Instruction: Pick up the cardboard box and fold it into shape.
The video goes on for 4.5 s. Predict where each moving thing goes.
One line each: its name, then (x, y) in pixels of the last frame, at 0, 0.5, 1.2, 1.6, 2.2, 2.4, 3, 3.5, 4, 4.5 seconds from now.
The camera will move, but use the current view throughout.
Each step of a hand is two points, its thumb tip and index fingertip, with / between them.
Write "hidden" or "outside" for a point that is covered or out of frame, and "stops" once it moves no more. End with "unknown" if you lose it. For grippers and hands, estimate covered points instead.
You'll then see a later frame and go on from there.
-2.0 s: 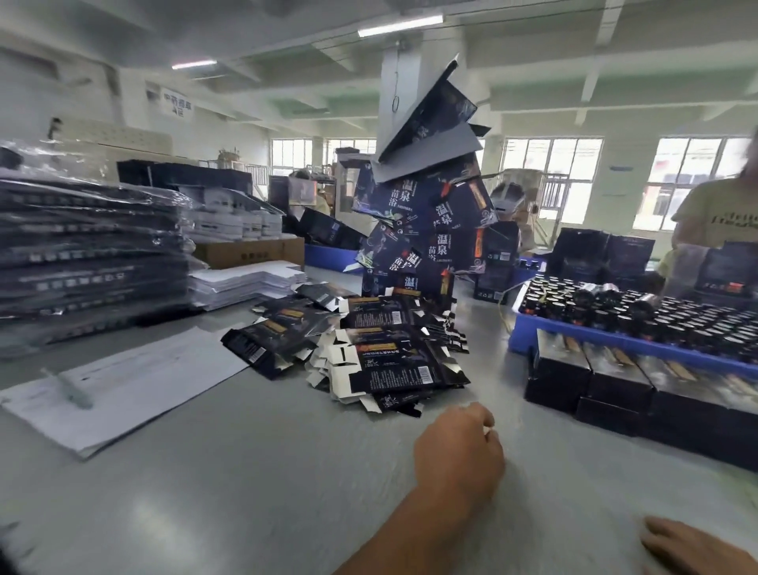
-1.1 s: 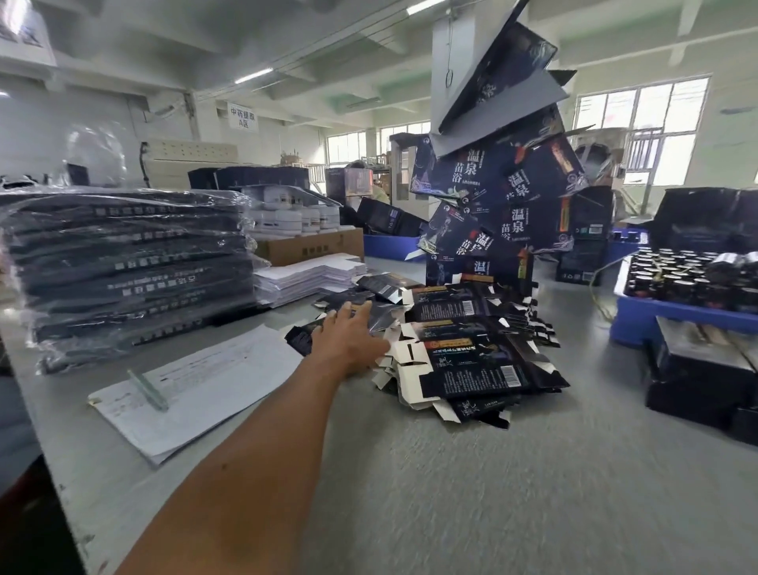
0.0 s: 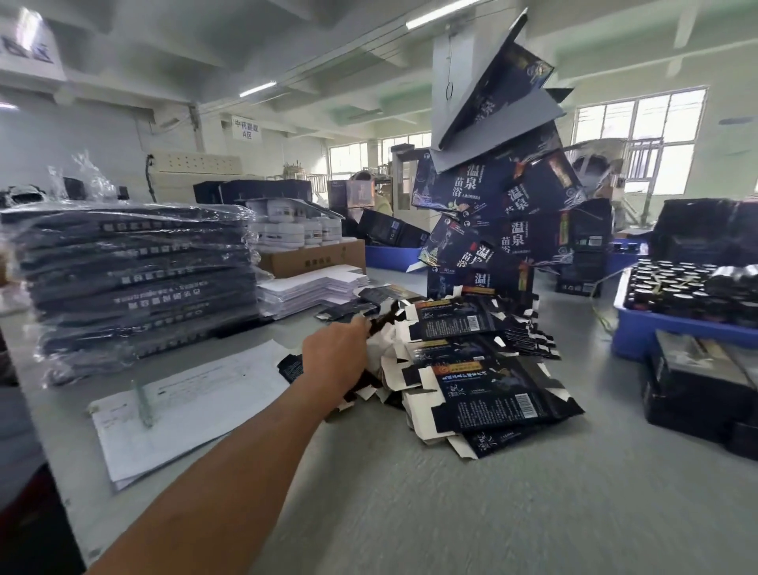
black cardboard product box: (293, 369) (293, 369) hidden hidden hidden (465, 540) (465, 540) (465, 540) outside outside
white paper sheets: (189, 409) (189, 409) (189, 409) (189, 409) (189, 409) (189, 409) hidden hidden (485, 485) (485, 485)
pale green pen: (142, 404) (142, 404) (142, 404) (142, 404) (142, 404) (142, 404) hidden hidden (204, 431) (204, 431)

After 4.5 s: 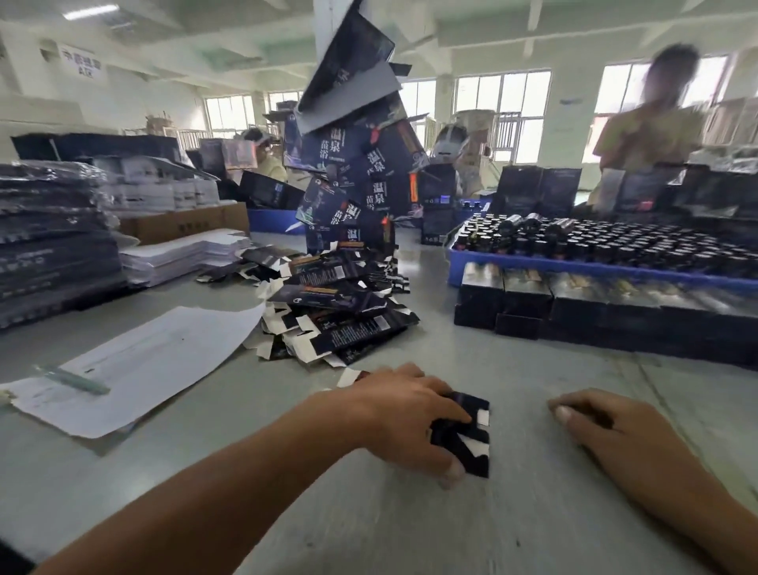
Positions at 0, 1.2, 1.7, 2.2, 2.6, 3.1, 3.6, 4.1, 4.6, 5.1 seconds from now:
black cardboard product box: (438, 424) (556, 386) (558, 381) (540, 378) (533, 379) (540, 384) (551, 383) (560, 395) (574, 399) (550, 371)
left hand: (460, 463)/(475, 408) (607, 446)/(574, 332) (584, 440)/(589, 365) (541, 436)/(568, 371) (551, 424)/(562, 357) (550, 434)/(567, 383) (570, 428)/(557, 323) (587, 444)/(569, 339) (588, 441)/(581, 340) (523, 347)/(492, 295)
right hand: (559, 412)/(548, 411) (621, 375)/(624, 372) (611, 383)/(611, 333) (604, 386)/(600, 335) (585, 390)/(573, 344) (579, 402)/(592, 355) (590, 394)/(590, 359) (586, 397)/(588, 390) (581, 399)/(593, 350) (570, 452)/(566, 399)

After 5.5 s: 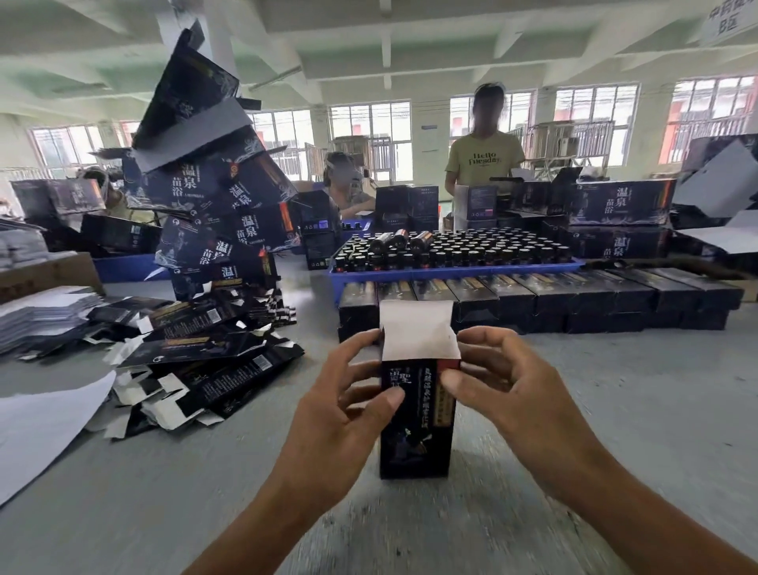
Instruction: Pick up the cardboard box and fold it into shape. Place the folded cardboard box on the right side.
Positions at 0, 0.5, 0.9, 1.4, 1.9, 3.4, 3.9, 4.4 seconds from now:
black cardboard product box: (417, 405) (415, 413) (414, 417) (416, 420) (415, 420) outside (745, 335) hidden
left hand: (399, 400)/(385, 336) (385, 375)/(394, 354) (381, 370)/(394, 356) (377, 367)/(394, 355) (381, 377)/(395, 353) unknown
right hand: (445, 379)/(455, 338) (453, 373)/(432, 340) (447, 375)/(448, 329) (452, 368)/(441, 340) (452, 369)/(435, 353) outside outside unknown

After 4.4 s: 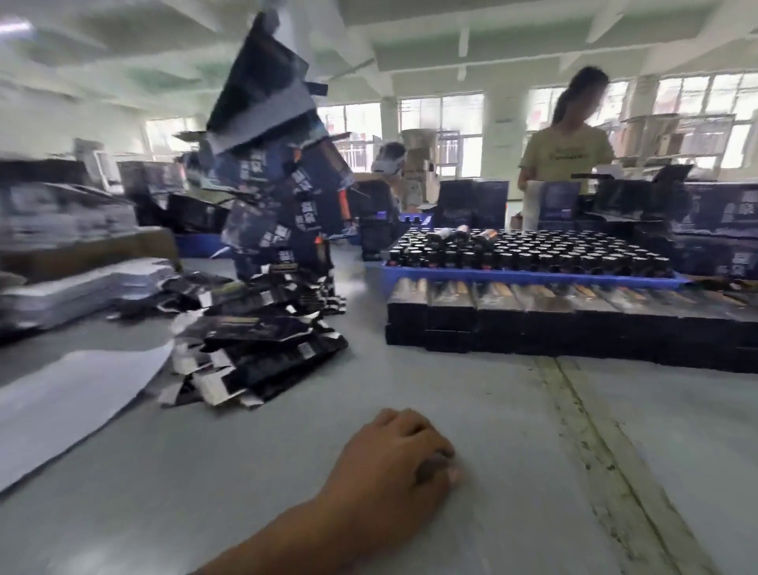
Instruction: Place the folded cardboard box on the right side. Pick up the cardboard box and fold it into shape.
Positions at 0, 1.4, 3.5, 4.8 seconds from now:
white paper sheets: (65, 403) hidden hidden (84, 401)

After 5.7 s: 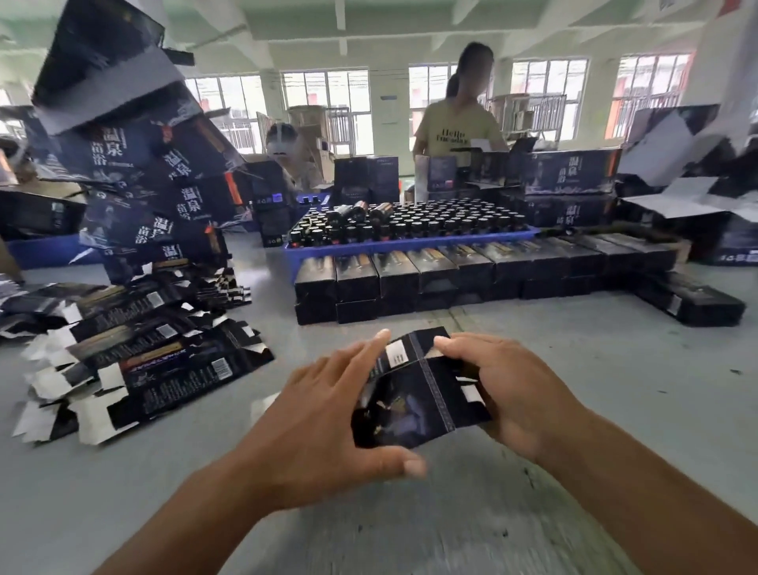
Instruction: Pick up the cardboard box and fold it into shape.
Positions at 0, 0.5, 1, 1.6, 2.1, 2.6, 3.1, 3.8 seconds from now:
black cardboard product box: (403, 395) (381, 381) (381, 368) (374, 363) (381, 366) (378, 362) (373, 355) (390, 373)
left hand: (422, 475)/(387, 324) (412, 458)/(372, 322) (387, 419)/(370, 305) (381, 411)/(395, 342) (374, 415)/(398, 329) (375, 409)/(402, 344) (376, 402)/(388, 330) (388, 414)/(380, 311)
right hand: (429, 340)/(419, 356) (430, 334)/(432, 339) (423, 351)/(404, 320) (428, 347)/(444, 276) (431, 347)/(407, 315) (409, 378)/(408, 317) (428, 371)/(403, 327) (412, 365)/(414, 362)

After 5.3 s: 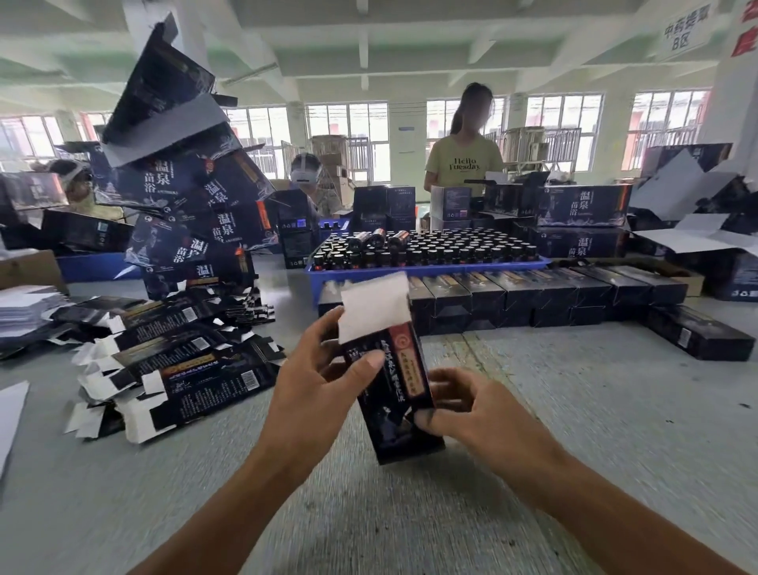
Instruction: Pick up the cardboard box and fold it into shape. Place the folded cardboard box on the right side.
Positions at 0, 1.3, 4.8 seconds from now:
black cardboard product box: (391, 379) (411, 409) hidden
left hand: (381, 362)/(356, 306) (386, 366)/(396, 351) unknown
right hand: (413, 418)/(420, 377) (444, 364)/(440, 350) unknown

